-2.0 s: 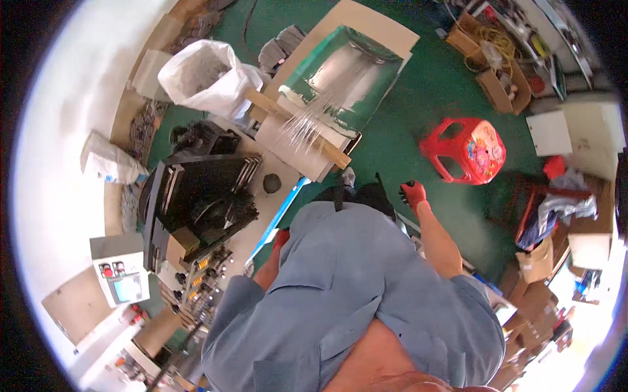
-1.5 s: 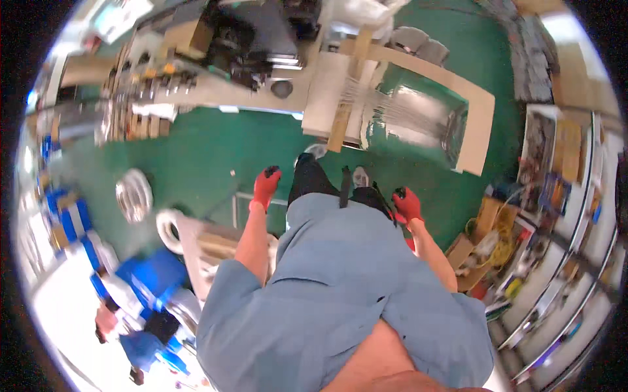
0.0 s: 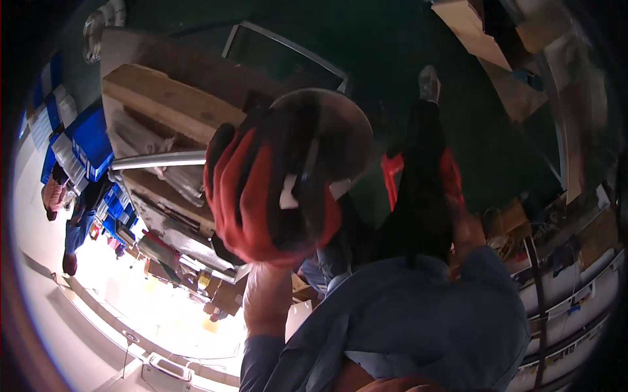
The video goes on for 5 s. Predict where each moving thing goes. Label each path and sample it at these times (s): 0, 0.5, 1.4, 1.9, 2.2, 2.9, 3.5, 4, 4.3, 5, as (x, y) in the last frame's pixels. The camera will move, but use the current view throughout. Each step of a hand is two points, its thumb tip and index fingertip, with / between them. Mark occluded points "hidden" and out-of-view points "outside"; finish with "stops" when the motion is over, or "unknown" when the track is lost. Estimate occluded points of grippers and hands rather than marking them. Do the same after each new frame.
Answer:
bundle of short metal wires: (157, 162) (157, 162) (157, 129) (170, 135) (170, 131) (171, 126) (170, 121) (171, 120) (173, 120) (173, 114)
white tie string: hidden hidden (165, 119) (187, 117) (188, 115) (191, 109) (187, 123) (186, 157) (185, 173) (191, 212)
left hand: (309, 170)/(277, 138) (344, 168)/(288, 133) (189, 129)/(174, 133) (208, 148)/(200, 140) (212, 146)/(195, 137) (219, 137)/(175, 140) (220, 131)/(174, 137) (217, 130)/(174, 136) (219, 128)/(176, 135) (218, 123)/(177, 129)
right hand: (435, 166)/(440, 161) (448, 149)/(454, 141) (306, 222)/(273, 214) (201, 116)/(186, 100) (206, 112)/(194, 105) (192, 118)/(196, 85) (182, 126)/(195, 105) (187, 171)/(203, 140) (187, 183)/(199, 163) (187, 212)/(210, 208)

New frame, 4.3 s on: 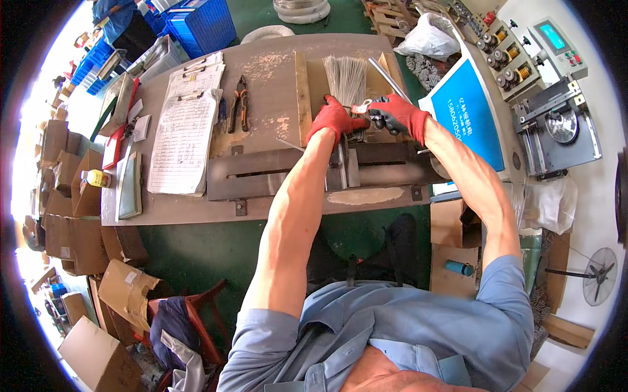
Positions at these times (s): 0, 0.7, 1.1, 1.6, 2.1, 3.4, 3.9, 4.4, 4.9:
bundle of short metal wires: (346, 93) (348, 93) (350, 93) (332, 94) (357, 85) (359, 90) (357, 90) (358, 92) (359, 106)
white tie string: (361, 108) (373, 114) (390, 108) (383, 112) hidden hidden hidden hidden hidden
white tie string: hidden hidden hidden hidden hidden hidden (350, 95) (331, 81) (318, 83)
left hand: (365, 126)/(323, 96) (365, 124)/(324, 96) (365, 125)/(321, 98) (337, 127)/(303, 101) (371, 136)/(326, 105) (378, 143)/(334, 110) (382, 141)/(334, 112) (383, 143)/(338, 115) (382, 146)/(338, 119)
right hand: (360, 110)/(377, 117) (392, 112)/(397, 126) (431, 106)/(431, 118) (417, 88)/(416, 65) (380, 118)/(371, 102) (353, 100)/(351, 90) (357, 76)/(360, 69) (325, 62)/(329, 68) (319, 63)/(324, 70)

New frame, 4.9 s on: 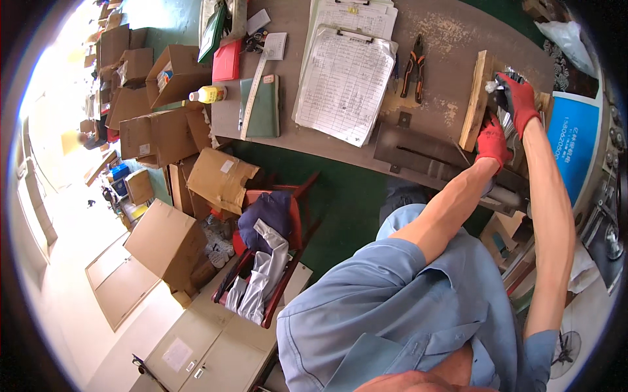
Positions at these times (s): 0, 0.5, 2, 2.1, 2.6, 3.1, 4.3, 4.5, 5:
bundle of short metal wires: (508, 116) (503, 115) (517, 105) (517, 105) (517, 106) (518, 115) (520, 120) stops
white tie string: (492, 88) (482, 70) (448, 80) (440, 74) (423, 65) hidden (472, 98) stops
left hand: (507, 157)/(487, 112) (508, 157)/(487, 111) (513, 150)/(492, 124) (513, 143)/(496, 124) (509, 136)/(499, 129) (512, 147)/(505, 137) (465, 133)/(462, 115) (466, 132)/(464, 114) (453, 87)/(444, 70)
right hand: (501, 72)/(500, 78) (493, 52)/(491, 61) (451, 64)/(451, 48) (447, 63)/(446, 44) (425, 54)/(429, 39) (449, 82)/(444, 76) (474, 122)/(477, 115) (473, 123)/(478, 115) (501, 122)/(495, 122)

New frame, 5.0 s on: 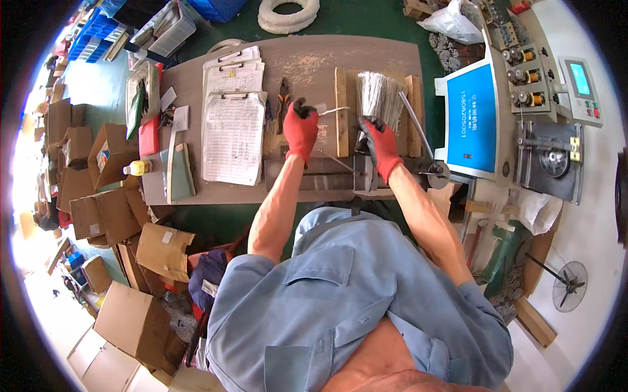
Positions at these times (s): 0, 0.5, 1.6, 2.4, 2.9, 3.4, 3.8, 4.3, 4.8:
metal bender lever: (417, 124) (417, 124) (417, 124) (417, 124) (417, 124) (438, 122) (456, 123) (469, 127) (469, 127)
bundle of short metal wires: (379, 108) (379, 108) (379, 108) (384, 114) (380, 120) (376, 123) (373, 121) (382, 124) (382, 124)
white tie string: hidden hidden hidden hidden (387, 140) (387, 127) (398, 112) (411, 115) (425, 117)
left hand: (312, 110)/(302, 100) (321, 93)/(312, 80) (307, 91)/(297, 76) (378, 119)/(386, 92) (397, 105)/(393, 79) (387, 103)/(384, 79) (381, 101)/(378, 79) (385, 96)/(387, 77) (446, 113)/(455, 93)
right hand: (363, 120)/(360, 122) (418, 169)/(414, 166) (399, 144)/(403, 139) (385, 131)/(392, 129) (394, 126)/(396, 129) (400, 115)/(396, 120) (407, 104)/(407, 105) (425, 112)/(431, 103) (464, 198)/(468, 196)

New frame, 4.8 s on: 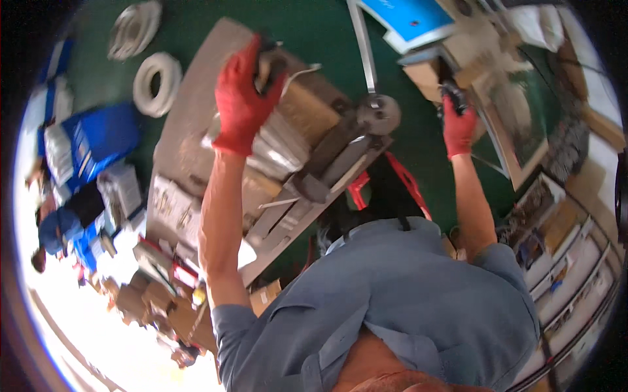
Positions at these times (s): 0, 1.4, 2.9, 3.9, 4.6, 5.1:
metal bender lever: (364, 44) (364, 44) (364, 44) (361, 9) (343, 1) (323, 1)
bundle of long metal wires: (502, 103) (525, 126) (542, 112) (558, 137) (559, 131) (555, 127)
left hand: (290, 72)/(270, 39) (470, 126)/(464, 107) (433, 112)/(435, 89) (374, 60)/(370, 30) (370, 59)/(367, 28) (364, 57)/(356, 28)
right hand: (439, 99)/(443, 91) (489, 127)/(511, 112) (538, 111)/(541, 106) (555, 124)/(556, 123) (552, 119)/(555, 118) (558, 121)/(552, 116)

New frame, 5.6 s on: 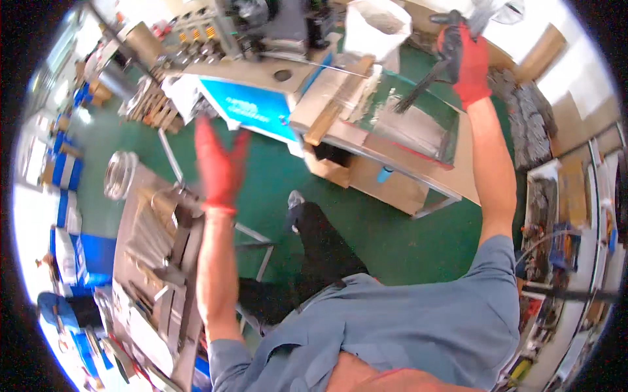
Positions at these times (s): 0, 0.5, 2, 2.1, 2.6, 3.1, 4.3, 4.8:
bundle of long metal wires: (453, 54) (258, 177) (179, 259) (181, 259) (173, 230) (166, 218) (131, 206) (113, 206)
smaller bundle of long metal wires: hidden hidden (153, 300) (159, 298) (160, 335) (176, 335) (153, 348) (153, 348)
left hand: (242, 135)/(206, 114) (271, 202)/(253, 194) (186, 288)/(180, 285) (191, 285)/(182, 283) (180, 333)/(180, 328) (191, 333)/(192, 333) (168, 229)/(161, 218) (174, 229)/(166, 220)
right hand: (456, 23)/(442, 28) (257, 97)/(241, 114) (181, 263)/(188, 264) (181, 261)/(188, 263) (167, 232)/(168, 228) (166, 219)/(160, 220) (128, 224)/(123, 217) (70, 206)/(72, 200)

